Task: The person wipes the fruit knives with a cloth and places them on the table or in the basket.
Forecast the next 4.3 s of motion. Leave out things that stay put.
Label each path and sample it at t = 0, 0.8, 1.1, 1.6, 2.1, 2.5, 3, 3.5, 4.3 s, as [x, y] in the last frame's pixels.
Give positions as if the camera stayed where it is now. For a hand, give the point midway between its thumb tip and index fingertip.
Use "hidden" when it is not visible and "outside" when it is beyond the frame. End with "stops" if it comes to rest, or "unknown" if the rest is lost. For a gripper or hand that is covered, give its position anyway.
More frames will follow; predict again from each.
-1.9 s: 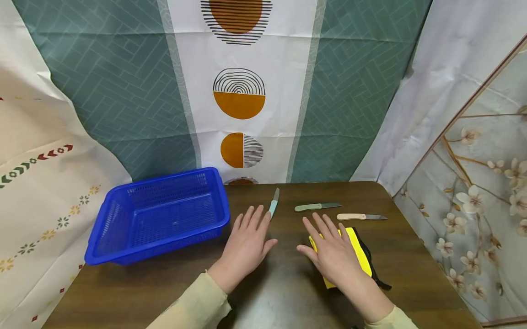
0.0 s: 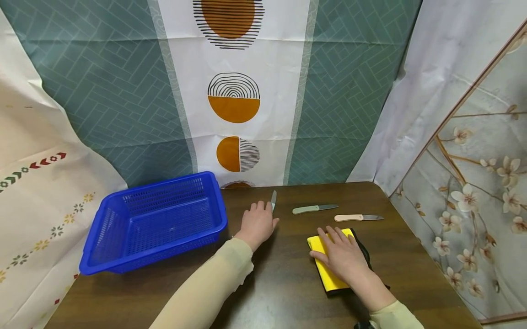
fruit knife with light blue handle: [273, 205] [273, 205] [273, 205] [273, 199] [272, 200] [270, 203] [275, 211] [268, 217] [250, 225]
yellow cloth with black trim: [338, 260] [338, 260] [338, 260] [338, 260] [338, 260] [337, 264] [335, 266] [327, 261] [309, 249]
left hand: [271, 212] [272, 212] [272, 212] [271, 211] [266, 211] [263, 213] [269, 218] [264, 225] [247, 233]
right hand: [313, 242] [313, 246] [313, 246] [313, 247] [314, 249] [314, 250] [314, 251] [313, 242] [299, 232]

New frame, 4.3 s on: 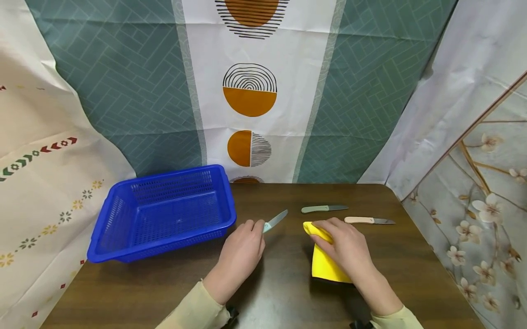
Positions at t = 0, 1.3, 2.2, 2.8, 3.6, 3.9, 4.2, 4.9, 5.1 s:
yellow cloth with black trim: [330, 254] [303, 242] [299, 245] [301, 242] [308, 237] [310, 235] stops
right hand: [310, 232] [280, 221] [273, 227] [276, 223] [285, 216] [288, 214] [292, 212] [295, 211] [292, 213]

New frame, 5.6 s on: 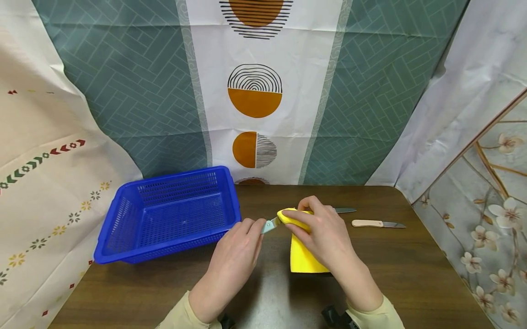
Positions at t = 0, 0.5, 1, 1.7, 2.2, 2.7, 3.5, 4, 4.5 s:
yellow cloth with black trim: [308, 243] [302, 246] [303, 245] [309, 241] [313, 238] [317, 235] [317, 237] [305, 244] [301, 248]
right hand: [284, 221] [276, 225] [277, 225] [285, 220] [290, 216] [296, 213] [295, 213] [281, 223] [276, 227]

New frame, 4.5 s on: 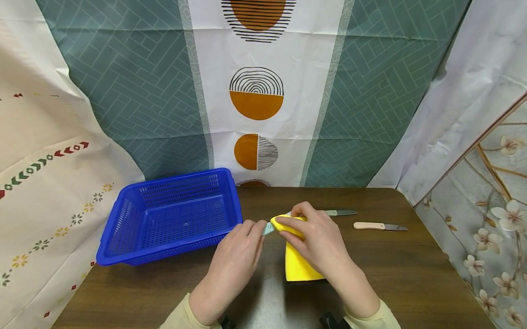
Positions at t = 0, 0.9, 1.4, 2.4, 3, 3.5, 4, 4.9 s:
yellow cloth with black trim: [303, 249] [310, 244] [315, 240] [324, 238] [325, 237] [324, 237] [320, 238] [303, 249]
right hand: [278, 229] [286, 222] [293, 218] [304, 213] [306, 210] [304, 212] [300, 214] [278, 227]

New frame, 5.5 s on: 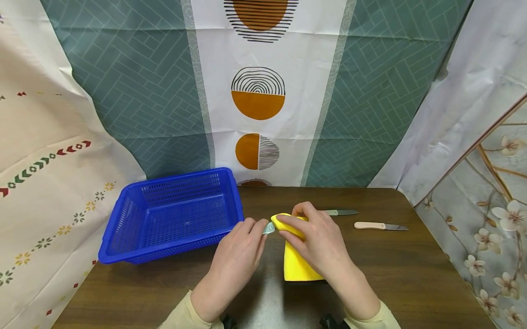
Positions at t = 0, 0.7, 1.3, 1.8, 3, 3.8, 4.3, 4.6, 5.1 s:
yellow cloth with black trim: [302, 249] [306, 246] [312, 243] [317, 241] [315, 242] [302, 249] [301, 250] [303, 249] [306, 246]
right hand: [277, 227] [283, 223] [291, 219] [295, 217] [294, 217] [278, 227] [276, 228] [279, 227] [284, 223]

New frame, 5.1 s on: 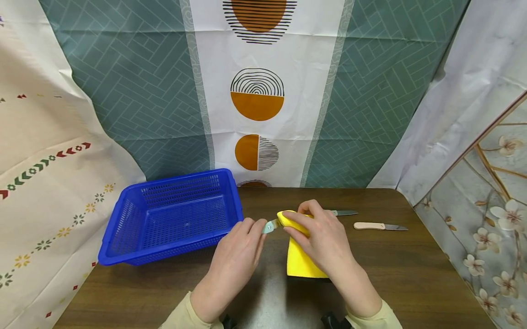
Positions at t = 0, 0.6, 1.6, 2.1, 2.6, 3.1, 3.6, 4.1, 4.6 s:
fruit knife with light blue handle: [269, 228] [268, 226] [264, 224] [262, 223] [251, 220] [227, 217] [201, 211] [177, 212] [156, 213]
yellow cloth with black trim: [306, 247] [310, 244] [320, 240] [323, 242] [330, 249] [325, 256] [317, 262] [315, 263] [314, 264]
left hand: [263, 231] [262, 229] [258, 226] [256, 225] [244, 226] [219, 223] [193, 218] [170, 220] [148, 221]
right hand: [283, 223] [289, 221] [299, 214] [303, 216] [308, 224] [300, 232] [291, 239] [288, 241] [286, 244]

